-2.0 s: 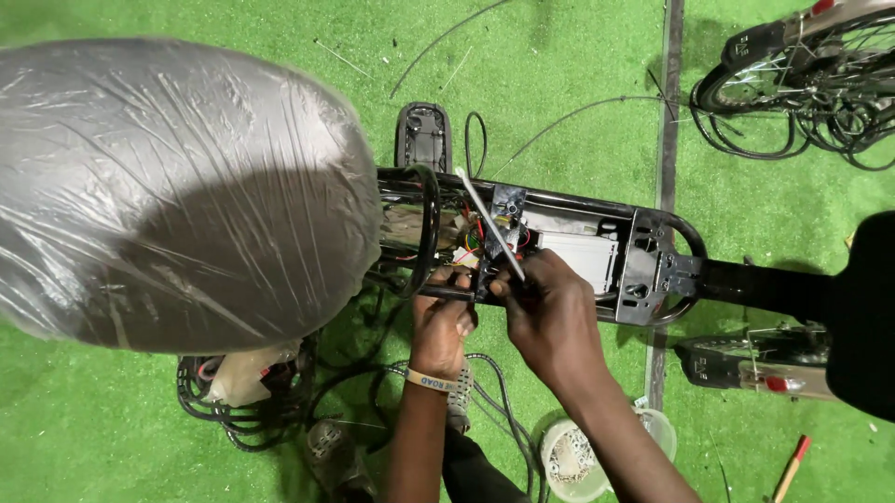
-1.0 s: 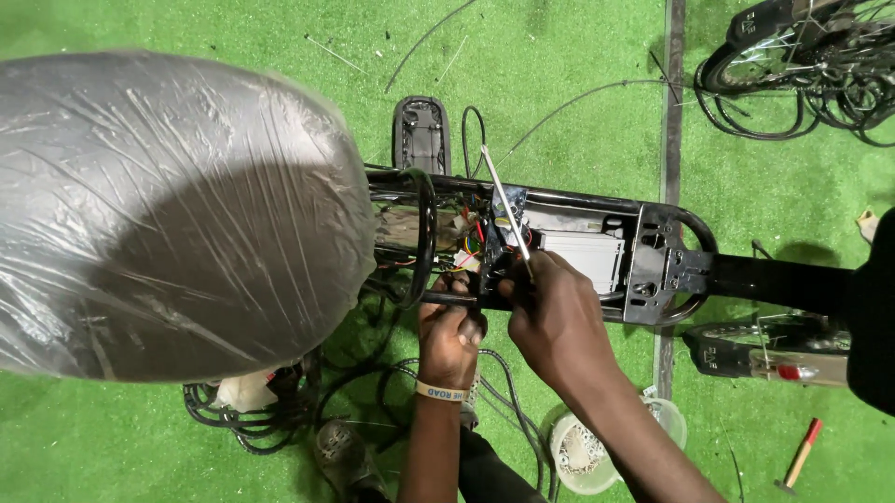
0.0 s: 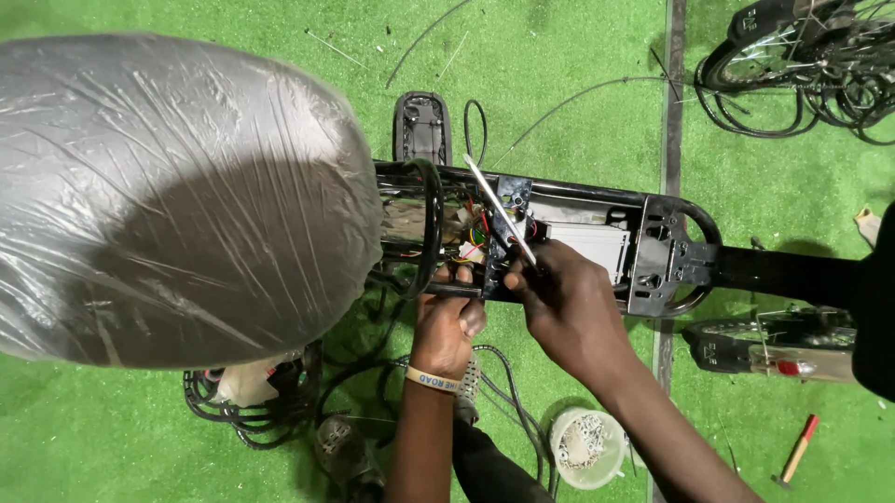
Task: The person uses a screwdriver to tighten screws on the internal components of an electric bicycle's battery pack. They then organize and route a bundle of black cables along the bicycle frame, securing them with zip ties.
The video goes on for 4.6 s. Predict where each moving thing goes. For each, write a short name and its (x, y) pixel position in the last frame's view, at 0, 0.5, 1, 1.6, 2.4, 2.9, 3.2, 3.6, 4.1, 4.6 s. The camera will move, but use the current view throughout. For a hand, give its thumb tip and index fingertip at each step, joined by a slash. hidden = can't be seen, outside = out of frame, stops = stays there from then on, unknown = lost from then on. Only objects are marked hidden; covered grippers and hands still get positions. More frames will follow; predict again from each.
orange-handled screwdriver: (526, 251) (511, 242) (530, 251) (540, 257) (573, 263) (570, 255) (569, 261) (575, 260) (572, 306) (628, 318)
left hand: (468, 273)/(471, 277) (471, 281)/(465, 282) (463, 274)/(470, 271) (461, 279)/(465, 269) (471, 276)/(475, 270) (474, 260)/(494, 253) (447, 248)/(497, 253) (479, 305)/(500, 293) (523, 293)/(508, 282) (513, 301)/(514, 298)
right hand: (515, 288)/(515, 288) (511, 298)/(513, 292) (503, 289)/(517, 296) (501, 281)/(527, 285) (513, 275)/(539, 294) (510, 269)/(537, 292) (512, 273)/(542, 293) (518, 270)/(544, 290) (572, 346)/(561, 280) (691, 351)/(637, 311)

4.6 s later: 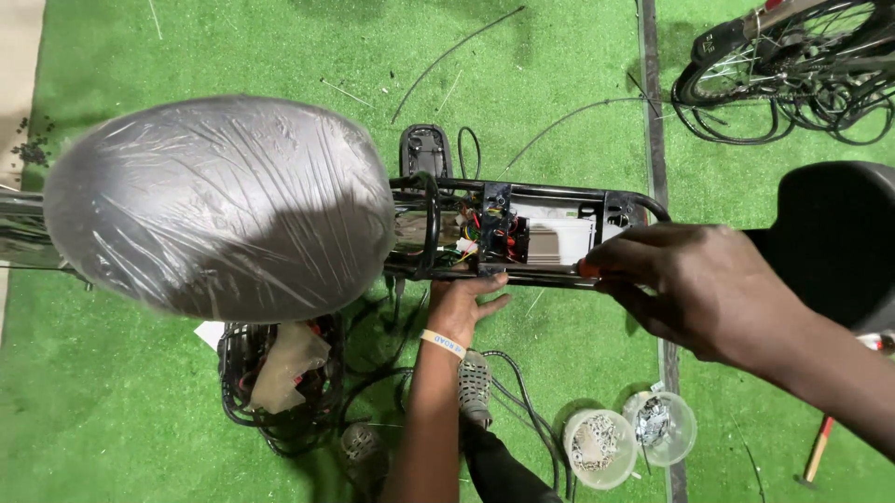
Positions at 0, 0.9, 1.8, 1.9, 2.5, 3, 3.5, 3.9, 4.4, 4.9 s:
orange-handled screwdriver: (576, 268) (572, 263) (520, 262) (516, 274) (509, 261) (506, 261) hidden hidden hidden hidden
left hand: (503, 280)/(505, 280) (497, 281)/(490, 271) (505, 274)/(482, 258) (498, 271)/(475, 260) (506, 268)/(482, 247) (506, 271)/(481, 245) (500, 271)/(482, 250) (508, 273)/(488, 252) (503, 279)/(478, 253) (503, 278)/(482, 256)
right hand: (622, 287)/(582, 262) (614, 281)/(580, 260) (596, 291)/(581, 290) (573, 284)/(551, 286) (545, 281)/(580, 281) (545, 279)/(584, 278) (505, 289)/(490, 230) (558, 255)/(523, 250) (560, 308)/(527, 278) (545, 309)/(534, 297)

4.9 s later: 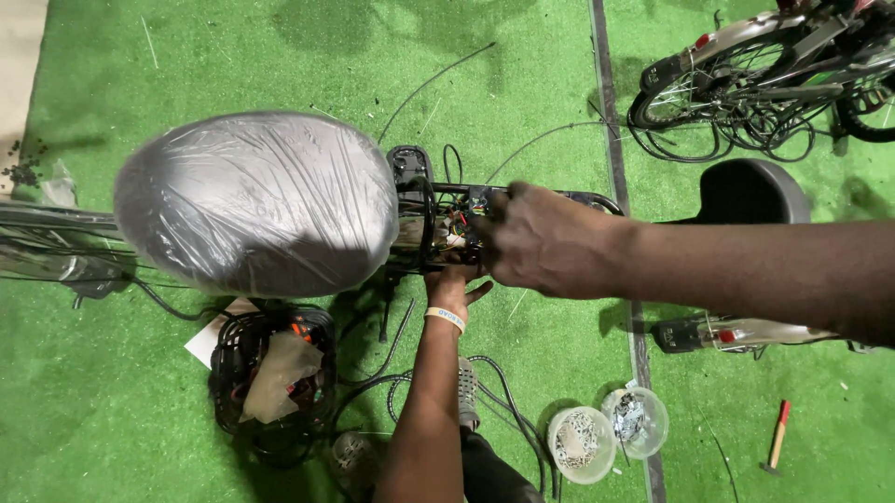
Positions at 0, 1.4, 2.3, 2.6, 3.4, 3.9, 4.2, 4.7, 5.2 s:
orange-handled screwdriver: hidden (494, 237) (497, 242) hidden hidden hidden hidden (531, 217) (580, 262)
left hand: (489, 267)/(470, 251) (488, 260)/(470, 252) (491, 260)/(466, 252) (491, 261)/(467, 254) (494, 265)/(464, 261) (495, 267)/(465, 262) (485, 267)/(453, 262) (487, 209)/(486, 201) (534, 222)/(524, 220)
right hand: (527, 268)/(518, 262) (488, 238)/(508, 250) (486, 236)/(499, 231) (516, 257)/(524, 255) (496, 239)/(519, 236) (491, 239)/(509, 250) (507, 264)/(515, 260) (546, 240)/(553, 241) (564, 273)/(574, 270)

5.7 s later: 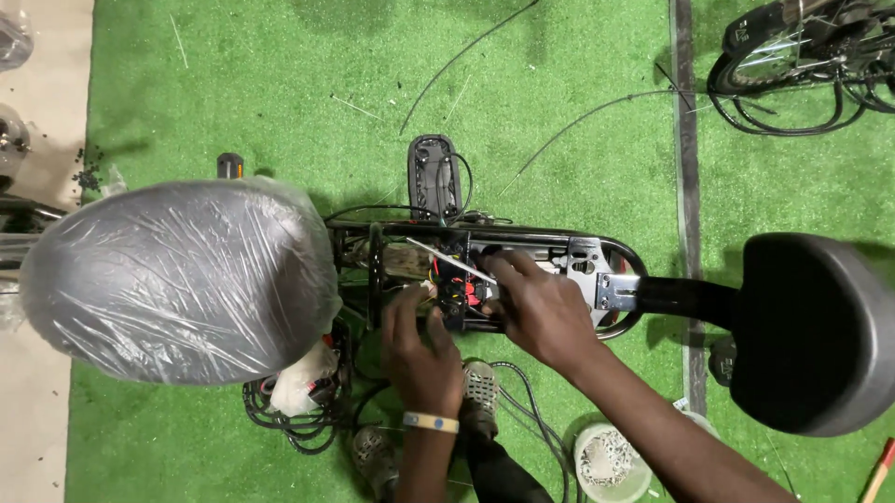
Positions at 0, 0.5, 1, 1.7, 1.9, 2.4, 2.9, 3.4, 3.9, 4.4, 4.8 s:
orange-handled screwdriver: (487, 278) (482, 254) (509, 248) (507, 265) (527, 305) (403, 413) (205, 491) (153, 448) (196, 334) (232, 279) (252, 278)
long black spiral cable wrap: (197, 312) (197, 312) (197, 312) (197, 312) (197, 312) (197, 312) (197, 312) (197, 312) (197, 312) (197, 312) (151, 322)
left hand: (427, 308)/(428, 291) (433, 250)/(437, 247) (432, 246)/(430, 238) (425, 265)/(432, 263) (419, 317)/(412, 266) (394, 414)/(410, 407) (194, 483)/(210, 480) (94, 476)/(130, 458) (180, 373)/(171, 363) (102, 312)/(84, 311) (129, 298)/(121, 293)
right hand: (502, 299)/(484, 258) (477, 304)/(492, 269) (485, 291)/(508, 266) (478, 293)/(496, 271) (487, 326)/(505, 308) (397, 447)/(392, 426) outside (105, 478)/(118, 482) (166, 355)/(178, 351) (227, 307)/(222, 292) (180, 345)/(193, 329)

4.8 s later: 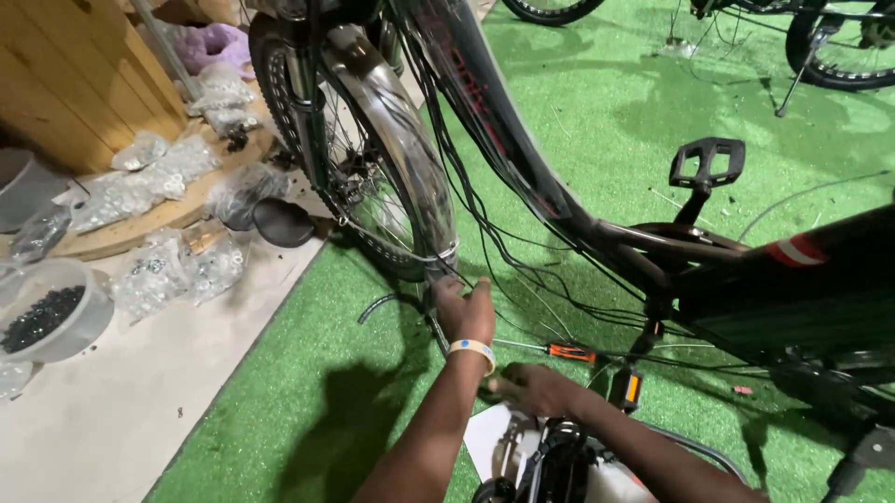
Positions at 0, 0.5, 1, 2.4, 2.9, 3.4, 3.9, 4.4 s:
long black spiral cable wrap: (447, 344) (527, 353) (681, 314) (634, 390) (583, 408) (601, 434) (570, 372) (592, 396)
left hand: (486, 282)/(456, 278) (489, 334)/(460, 329) (626, 366)/(617, 354) (572, 332)/(570, 346) (570, 419)/(555, 413) (582, 401)/(577, 403) (509, 265)/(520, 242) (573, 416)/(570, 406)
right hand: (488, 398)/(493, 383) (588, 340)/(581, 344) (734, 310)/(735, 279) (683, 358)/(677, 363) outside (651, 436)/(656, 411) (587, 423)/(576, 438) (601, 408)/(611, 380)

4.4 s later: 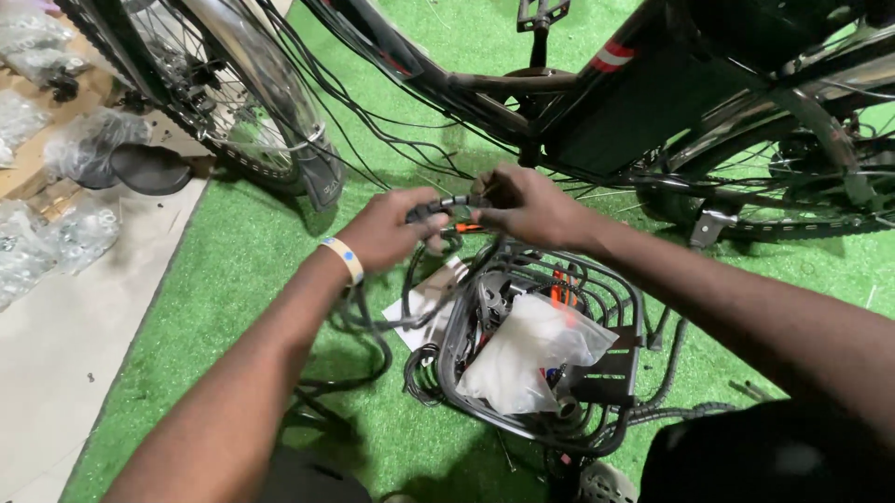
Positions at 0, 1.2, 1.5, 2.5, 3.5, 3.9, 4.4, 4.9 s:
long black spiral cable wrap: (450, 204) (493, 245) (481, 294) (532, 268) (522, 258) (504, 243) (482, 242) (490, 236)
left hand: (445, 234)/(442, 228) (373, 210)/(370, 208) (393, 265)/(333, 230) (503, 270)/(497, 292) (425, 253)/(425, 267) (413, 237)/(418, 245) (414, 240)/(414, 248) (446, 235)/(449, 254)
right hand: (470, 223)/(479, 203) (677, 263)/(661, 250) (698, 285)/(683, 271) (752, 240)/(732, 244) outside/(894, 275) (886, 271)/(869, 276) (892, 282)/(877, 286) (815, 281)/(814, 264)

